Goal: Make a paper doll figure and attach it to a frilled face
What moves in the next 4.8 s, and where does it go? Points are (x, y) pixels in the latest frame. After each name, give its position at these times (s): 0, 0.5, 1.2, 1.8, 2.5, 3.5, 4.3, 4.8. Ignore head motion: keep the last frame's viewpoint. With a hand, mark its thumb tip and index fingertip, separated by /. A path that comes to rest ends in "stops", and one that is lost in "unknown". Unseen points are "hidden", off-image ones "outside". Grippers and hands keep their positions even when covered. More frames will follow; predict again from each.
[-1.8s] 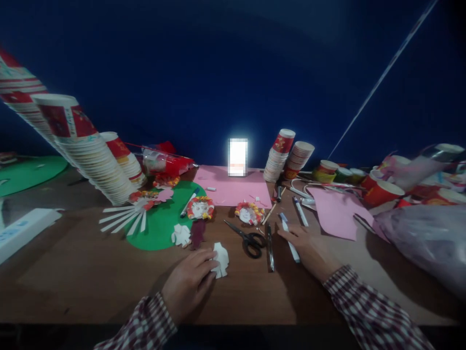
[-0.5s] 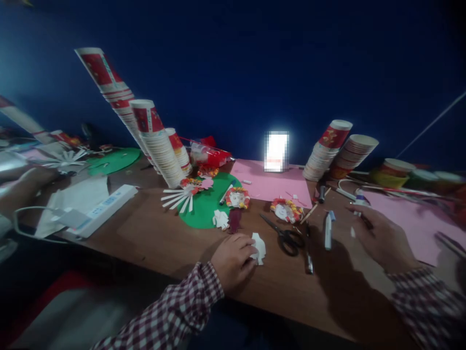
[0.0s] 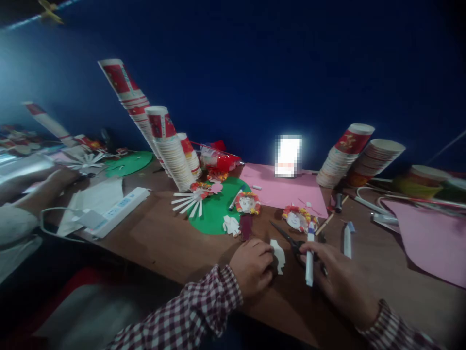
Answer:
white marker with purple tip: (309, 257) (302, 254) (306, 243) (311, 239) (305, 247) stops
right hand: (307, 257)/(301, 248) (308, 258)/(296, 247) (298, 246)/(290, 240) (297, 240)/(298, 246) (289, 249)/(287, 247) stops

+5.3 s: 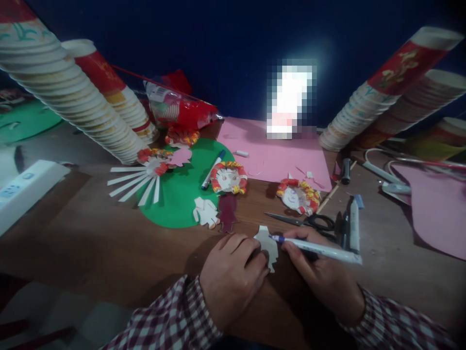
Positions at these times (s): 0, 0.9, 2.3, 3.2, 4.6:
white marker with purple tip: (316, 248) (316, 253) (304, 239) (306, 240) (348, 219)
white paper doll body cutout: (267, 247) (267, 247) (266, 249) (266, 248) (277, 234)
left hand: (267, 266)/(268, 258) (267, 267)/(267, 258) (266, 267)/(263, 262) (266, 267)/(263, 262) (282, 250)/(276, 249)
right hand: (288, 243)/(284, 240) (285, 247)/(282, 245) (278, 238)/(273, 235) (279, 240)/(276, 239) (311, 211)/(308, 203)

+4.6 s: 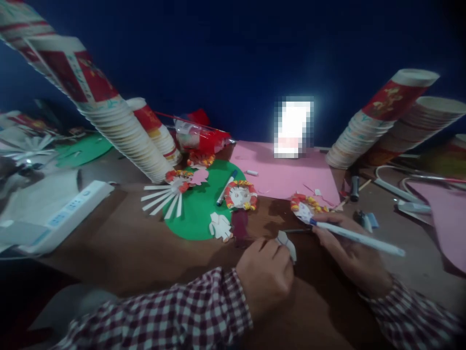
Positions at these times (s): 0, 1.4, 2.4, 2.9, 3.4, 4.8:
white marker with purple tip: (353, 236) (325, 243) (321, 245) (323, 246) (325, 248) (318, 250)
left hand: (292, 265)/(286, 264) (288, 276)/(286, 272) (288, 276)/(286, 272) (288, 276)/(286, 272) (288, 276)/(285, 275) (288, 277)/(285, 278)
right hand: (317, 228)/(315, 219) (302, 241)/(303, 248) (298, 244)/(300, 250) (299, 245)/(300, 252) (298, 248)/(300, 254) (295, 249)/(295, 252)

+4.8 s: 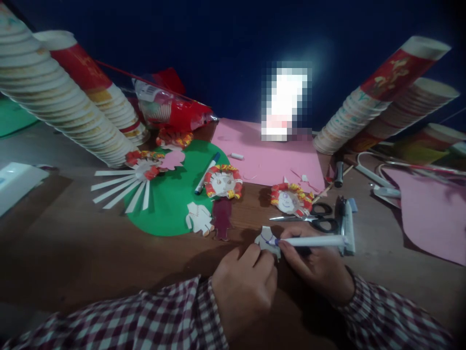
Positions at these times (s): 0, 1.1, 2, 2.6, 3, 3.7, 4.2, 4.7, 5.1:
white marker with purple tip: (307, 241) (306, 242) (306, 243) (317, 237) (314, 237) (302, 241) (318, 238) stops
left hand: (274, 270)/(271, 271) (273, 267)/(272, 270) (273, 267)/(271, 269) (273, 269)/(271, 272) (275, 267)/(272, 269) (275, 268)/(272, 267) (276, 264)/(271, 271) stops
right hand: (282, 241)/(283, 244) (281, 241)/(279, 241) (279, 240)/(279, 240) (287, 235)/(287, 235) (286, 236)/(284, 236) (278, 239)/(276, 236) (287, 238)/(285, 236) stops

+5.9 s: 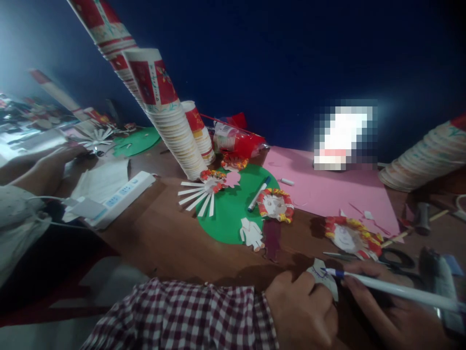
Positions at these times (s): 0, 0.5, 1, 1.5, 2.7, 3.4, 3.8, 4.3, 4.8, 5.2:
white marker with purple tip: (393, 289) (395, 289) (397, 290) (396, 289) (406, 290) (430, 291) (430, 289) (427, 289) stops
left hand: (335, 304)/(326, 310) (334, 304)/(327, 311) (332, 305)/(322, 309) (335, 306)/(326, 312) (335, 307)/(325, 312) outside outside outside outside (357, 348)/(343, 335)
right hand: (349, 278)/(346, 273) (351, 279)/(346, 272) (355, 279)/(349, 272) (355, 277)/(350, 271) (362, 276)/(356, 274) (376, 273)/(373, 271) (377, 272)/(373, 269) (375, 273)/(371, 273) (375, 273)/(372, 276) (375, 275)/(374, 280)

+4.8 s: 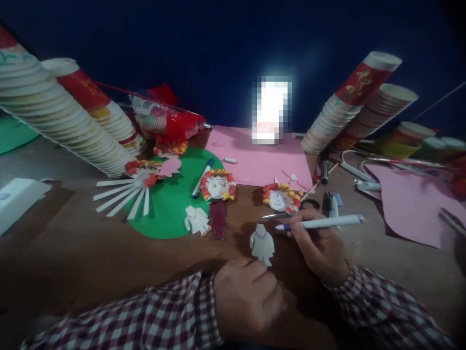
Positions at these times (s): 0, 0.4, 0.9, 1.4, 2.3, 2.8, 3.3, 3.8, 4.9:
left hand: (286, 295)/(272, 295) (283, 284)/(274, 279) (281, 283)/(268, 283) (278, 283)/(268, 283) (286, 296)/(270, 291) (296, 336)/(281, 309) (284, 334)/(273, 317) (295, 346)/(279, 309) (285, 296)/(269, 275)

